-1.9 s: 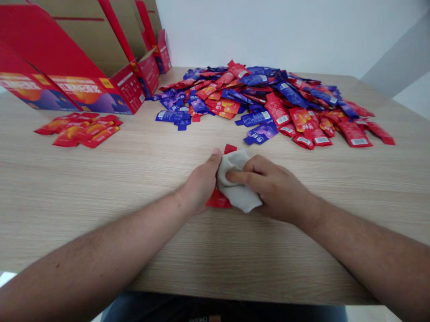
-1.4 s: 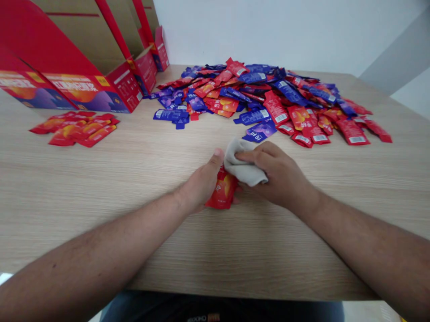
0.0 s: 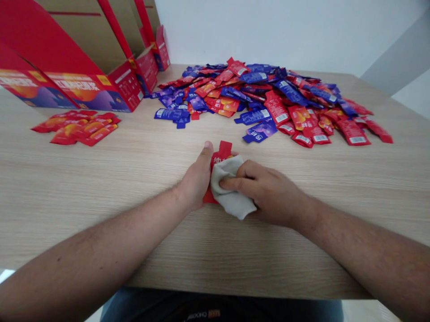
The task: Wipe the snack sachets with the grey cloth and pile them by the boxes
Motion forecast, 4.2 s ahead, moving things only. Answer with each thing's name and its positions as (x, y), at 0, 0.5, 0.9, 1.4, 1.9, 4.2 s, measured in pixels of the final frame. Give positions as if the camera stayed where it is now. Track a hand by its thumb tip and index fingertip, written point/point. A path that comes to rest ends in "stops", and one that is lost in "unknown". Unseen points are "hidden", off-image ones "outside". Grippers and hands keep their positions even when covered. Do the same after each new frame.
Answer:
grey cloth: (231, 187) (239, 175) (246, 156) (227, 195) (233, 190) (295, 154)
red snack sachet: (216, 170) (221, 188) (223, 180) (220, 169) (217, 170) hidden
left hand: (211, 138)/(240, 155) (221, 141)/(245, 165) (219, 141)/(243, 169) (214, 137)/(242, 157) (209, 138)/(238, 155) unknown
right hand: (233, 201)/(218, 191) (239, 180)/(230, 164) (243, 173)/(234, 156) (233, 198)/(218, 186) (235, 200)/(220, 191) (291, 157)/(289, 148)

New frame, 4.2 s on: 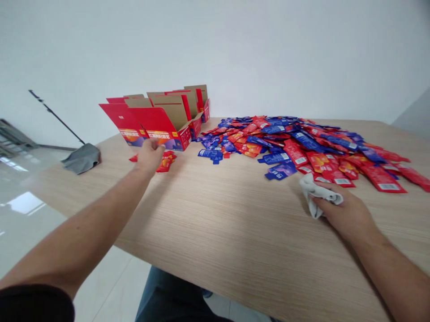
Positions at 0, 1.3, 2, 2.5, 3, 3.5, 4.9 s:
grey cloth: (316, 193) (376, 176) (342, 182) (313, 188) (295, 176) (294, 182) (262, 192)
red snack sachet: (321, 179) (329, 179) (332, 195) (274, 181) (263, 184) (260, 194) (252, 190)
right hand: (311, 195)/(310, 187) (366, 173)/(368, 169) unknown

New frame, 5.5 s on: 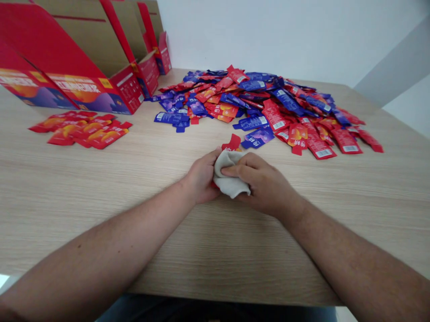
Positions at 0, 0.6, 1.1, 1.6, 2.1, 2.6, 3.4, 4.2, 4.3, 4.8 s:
grey cloth: (230, 174) (231, 179) (239, 163) (232, 174) (247, 153) (239, 163) (247, 154) (241, 161) (246, 154) (241, 161)
red snack sachet: (227, 161) (227, 161) (225, 165) (224, 165) (227, 168) (225, 174) (226, 170) (226, 174) (227, 170) (226, 174)
right hand: (233, 183)/(223, 170) (235, 187)/(223, 174) (239, 178)/(229, 165) (236, 183)/(225, 169) (244, 167)/(237, 153) (243, 171)/(235, 155) (246, 167)/(238, 153) (243, 170)/(235, 155) (245, 168)/(237, 154) (242, 171)/(235, 156)

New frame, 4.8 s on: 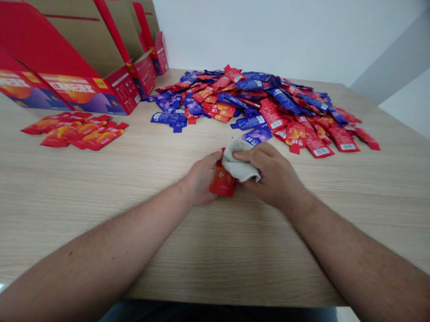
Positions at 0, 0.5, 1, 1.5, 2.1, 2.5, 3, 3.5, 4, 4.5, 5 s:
grey cloth: (239, 160) (246, 151) (236, 163) (248, 151) (242, 157) (234, 168) (235, 165) (229, 180) (237, 163) (232, 173) (231, 177)
red snack sachet: (224, 174) (226, 169) (223, 175) (226, 169) (224, 168) (221, 170) (221, 168) (225, 164) (223, 169) (216, 163) (216, 162)
left hand: (222, 151)/(239, 155) (221, 152)/(242, 157) (221, 151)/(239, 154) (222, 152)/(243, 157) (222, 150)/(241, 152) (223, 149)/(240, 152) (222, 149)/(241, 150) (222, 149)/(240, 152) (222, 150)/(238, 153) (217, 145)/(234, 144) (215, 143)/(231, 147)
right hand: (240, 171)/(232, 155) (245, 165)/(238, 151) (240, 172)/(232, 156) (245, 166)/(237, 152) (241, 174)/(232, 157) (235, 182)/(225, 166) (236, 180)/(225, 165) (234, 188)/(222, 173) (237, 179)/(227, 163) (236, 185)/(224, 170) (235, 185)/(223, 171)

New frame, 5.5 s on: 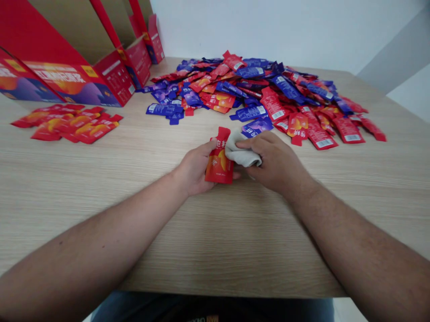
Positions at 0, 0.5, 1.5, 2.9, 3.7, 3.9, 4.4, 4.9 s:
grey cloth: (241, 150) (234, 166) (242, 153) (226, 174) (231, 165) (230, 173) (235, 171) (244, 148)
left hand: (220, 141)/(237, 142) (217, 140)/(238, 143) (216, 141)/(236, 142) (213, 134)/(243, 139) (218, 138)/(232, 143) (217, 139)/(230, 144) (213, 135)/(229, 137) (216, 135)/(243, 144)
right hand: (240, 166)/(232, 150) (238, 178)/(226, 163) (241, 169)/(233, 153) (231, 181)/(219, 165) (232, 182)/(220, 165) (235, 187)/(219, 175) (237, 182)/(226, 169) (243, 163)/(235, 148)

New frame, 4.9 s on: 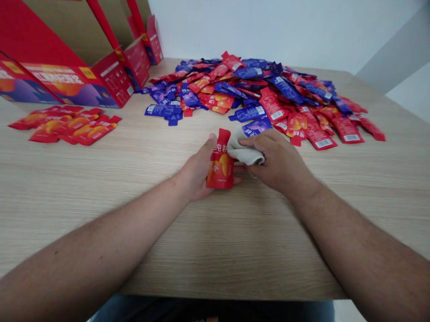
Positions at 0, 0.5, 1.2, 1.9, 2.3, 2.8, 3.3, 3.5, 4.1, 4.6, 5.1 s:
grey cloth: (243, 149) (235, 157) (247, 143) (244, 148) (240, 149) (230, 170) (227, 173) (228, 167) (238, 160) (234, 172) (242, 152)
red snack sachet: (221, 163) (221, 174) (224, 170) (224, 175) (223, 173) (219, 172) (217, 166) (213, 163) (214, 158) (213, 160) (221, 165)
left hand: (215, 136)/(242, 145) (216, 136)/(244, 148) (219, 141)/(245, 156) (223, 138)/(245, 161) (219, 141)/(243, 160) (214, 134)/(243, 148) (214, 135)/(240, 144) (212, 136)/(234, 143) (213, 139)/(232, 140) (213, 138)/(231, 139) (215, 137)/(241, 147)
right hand: (242, 164)/(233, 149) (237, 168)/(227, 152) (245, 160)/(236, 144) (244, 160)/(235, 143) (241, 164)/(232, 146) (232, 181)/(220, 164) (231, 187)/(218, 170) (229, 186)/(216, 168) (238, 177)/(227, 162) (236, 183)/(225, 171) (239, 168)/(231, 151)

